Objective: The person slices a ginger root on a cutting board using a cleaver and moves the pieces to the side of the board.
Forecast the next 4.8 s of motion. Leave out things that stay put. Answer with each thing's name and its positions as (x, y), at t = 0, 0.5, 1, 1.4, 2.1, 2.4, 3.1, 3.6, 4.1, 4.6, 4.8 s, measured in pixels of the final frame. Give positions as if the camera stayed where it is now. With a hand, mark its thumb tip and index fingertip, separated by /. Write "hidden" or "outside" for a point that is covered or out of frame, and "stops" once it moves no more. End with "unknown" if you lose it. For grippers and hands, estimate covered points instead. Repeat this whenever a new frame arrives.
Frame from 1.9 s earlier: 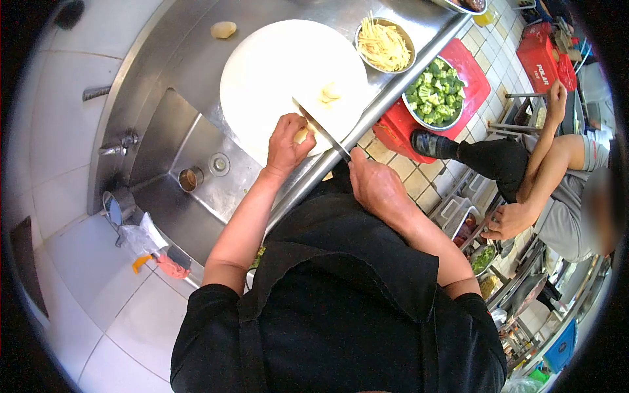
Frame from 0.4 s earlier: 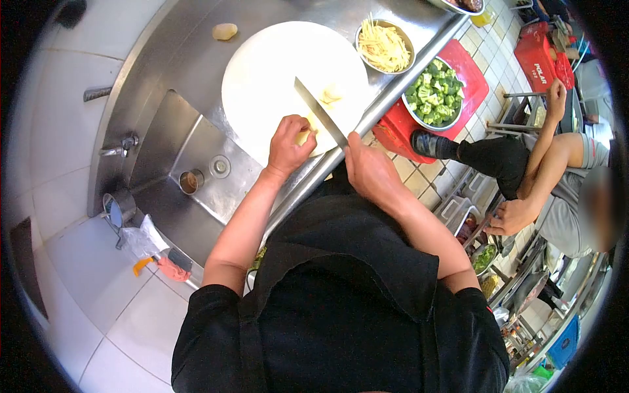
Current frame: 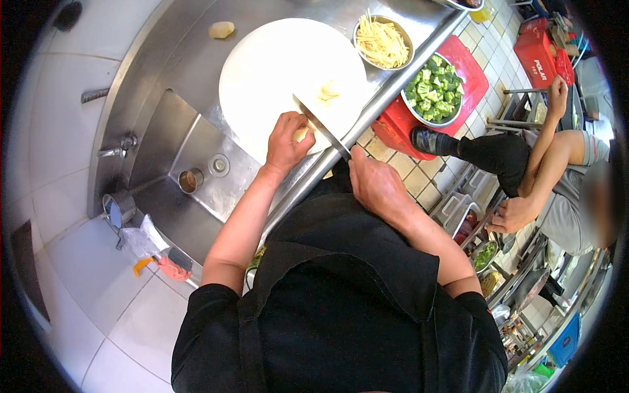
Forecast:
steel cleaver: (324, 130) (318, 121) (303, 110) (324, 109) (324, 126) (325, 126) (328, 124) (326, 127) (345, 112) (348, 125) (343, 131)
peeled ginger root: (303, 133) (303, 131) (304, 131) (303, 132) (301, 134) (302, 134) (310, 125) (309, 125) (308, 125) (312, 117) (304, 122)
left hand: (310, 129)/(306, 118) (311, 127)/(307, 116) (311, 129)/(306, 119) (310, 129)/(305, 119) (312, 128)/(306, 118) (311, 128)/(305, 118) (312, 126)/(307, 119) (310, 125)/(306, 120) (314, 123)/(308, 112) (317, 123)/(310, 104) (310, 124)/(304, 107)
right hand: (355, 162)/(360, 160) (345, 154)/(352, 150) (333, 139)/(336, 136) (351, 142)/(358, 138) (353, 160)/(360, 154) (353, 159)/(360, 155) (353, 159)/(361, 157) (352, 160)/(361, 157) (367, 148)/(375, 145) (370, 158)/(377, 157) (369, 163)/(375, 161)

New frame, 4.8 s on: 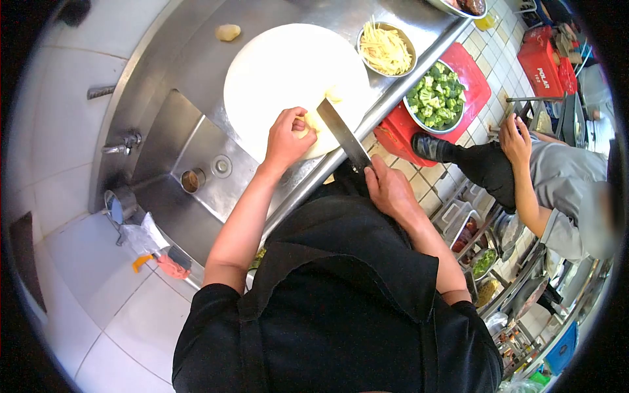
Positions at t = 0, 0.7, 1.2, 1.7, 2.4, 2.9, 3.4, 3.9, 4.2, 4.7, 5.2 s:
steel cleaver: (344, 136) (334, 143) (336, 144) (335, 143) (327, 135) (326, 132) (325, 132) (323, 130) stops
left hand: (312, 129)/(306, 111) (314, 135)/(304, 120) (315, 137)/(307, 122) (314, 133)/(312, 128) stops
right hand: (369, 168)/(375, 166) (361, 173)/(367, 169) (363, 175)/(371, 173) (361, 175)/(367, 172) (354, 169)/(361, 168) (352, 166)/(360, 164) (350, 165)/(358, 162) (350, 162)/(357, 160) (350, 161)/(357, 159) (348, 161)/(355, 160) (344, 162)/(353, 161)

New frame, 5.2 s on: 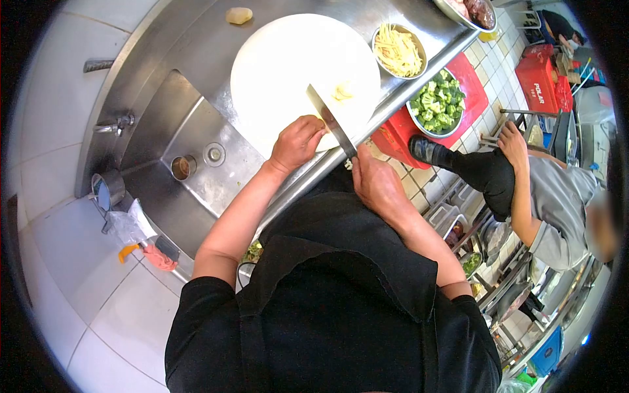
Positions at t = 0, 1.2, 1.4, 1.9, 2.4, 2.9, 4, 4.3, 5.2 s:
steel cleaver: (332, 122) (319, 106) (322, 108) (323, 106) (318, 104) (325, 103) (329, 111) (327, 110) (339, 130)
right hand: (355, 158)/(363, 158) (344, 143)/(348, 140) (344, 143)/(351, 139) (348, 143)/(351, 140) (344, 137)/(347, 134) (348, 134)/(354, 130) (343, 143)/(343, 120) (341, 145)/(339, 123) (365, 164)/(372, 161)

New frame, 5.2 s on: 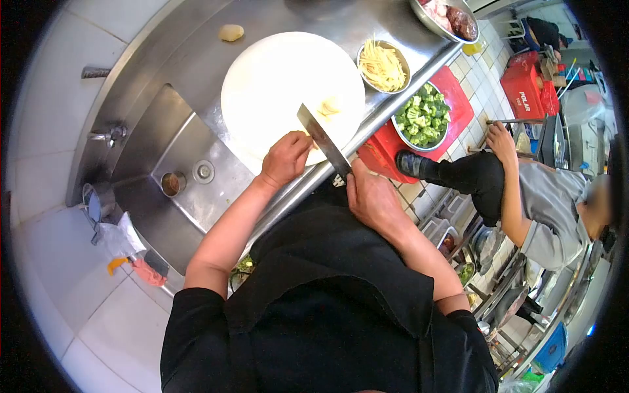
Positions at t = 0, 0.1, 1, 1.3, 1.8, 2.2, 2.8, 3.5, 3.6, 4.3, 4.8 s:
steel cleaver: (325, 143) (326, 144) (324, 143) (320, 141) (317, 138) (306, 126) (308, 117) (349, 118) (349, 123) (350, 148) (369, 152)
peeled ginger root: (313, 143) (313, 144) (313, 143) (312, 143) (312, 144) (311, 147) (315, 143) (318, 140) (314, 140) (316, 141) (322, 130)
left hand: (309, 144)/(310, 141) (308, 144)/(310, 140) (310, 142)/(311, 138) (309, 142)/(310, 138) (310, 143)/(311, 138) (310, 145)/(310, 138) (313, 144)/(311, 136) (319, 145)/(315, 130) (318, 145)/(313, 129) (327, 145)/(313, 131) (327, 141)/(315, 117)
right hand: (351, 175)/(358, 172) (351, 177)/(358, 173) (351, 174)/(356, 169) (349, 172)/(354, 168) (344, 168)/(349, 163) (334, 156)/(337, 153) (332, 144)/(339, 141) (367, 147)/(371, 143) (367, 151)/(369, 146) (366, 173)/(367, 168) (380, 181)/(380, 175)

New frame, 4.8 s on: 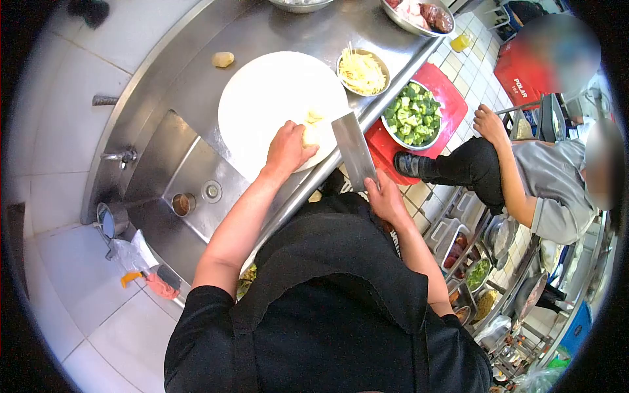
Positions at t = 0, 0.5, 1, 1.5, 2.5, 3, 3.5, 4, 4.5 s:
steel cleaver: (355, 151) (342, 165) (340, 171) (338, 172) (342, 178) (310, 140) (308, 135) (303, 132) (297, 137)
peeled ginger root: (310, 137) (303, 145) (301, 150) (295, 148) (291, 148) (285, 149) (291, 151) stops
left hand: (316, 147)/(303, 126) (300, 152)/(305, 133) (296, 156)/(304, 137) (289, 155)/(296, 135) (295, 163)/(289, 131) (290, 161)/(280, 139) (287, 160)/(284, 144) (285, 155)/(284, 148) (285, 152)/(284, 145)
right hand: (368, 177)/(369, 172) (359, 186)/(361, 184) (354, 192)/(359, 188) (353, 197)/(358, 193) (351, 214)/(355, 201) (334, 169)/(334, 159) (332, 151)/(329, 143) stops

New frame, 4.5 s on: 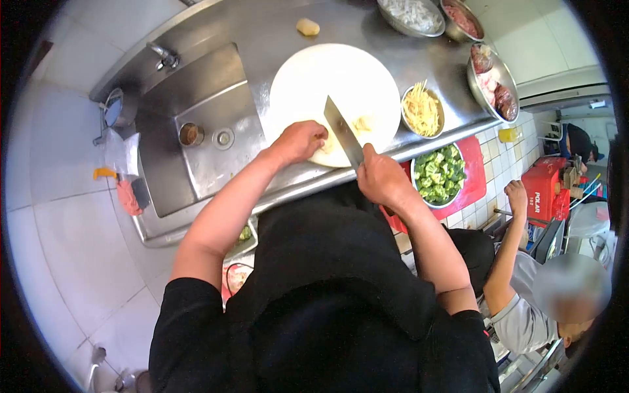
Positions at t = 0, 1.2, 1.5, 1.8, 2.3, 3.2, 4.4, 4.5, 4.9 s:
steel cleaver: (344, 133) (339, 142) (336, 132) (334, 128) (335, 133) (334, 138) (331, 134) (330, 122) (330, 123)
right hand: (363, 164)/(370, 157) (357, 179)/(362, 170) (354, 166)/(359, 156) (354, 162)/(359, 155) (352, 166)/(358, 159) (348, 182)/(353, 176) (343, 173)/(350, 165) (346, 160)/(352, 152) (347, 159)/(352, 152)

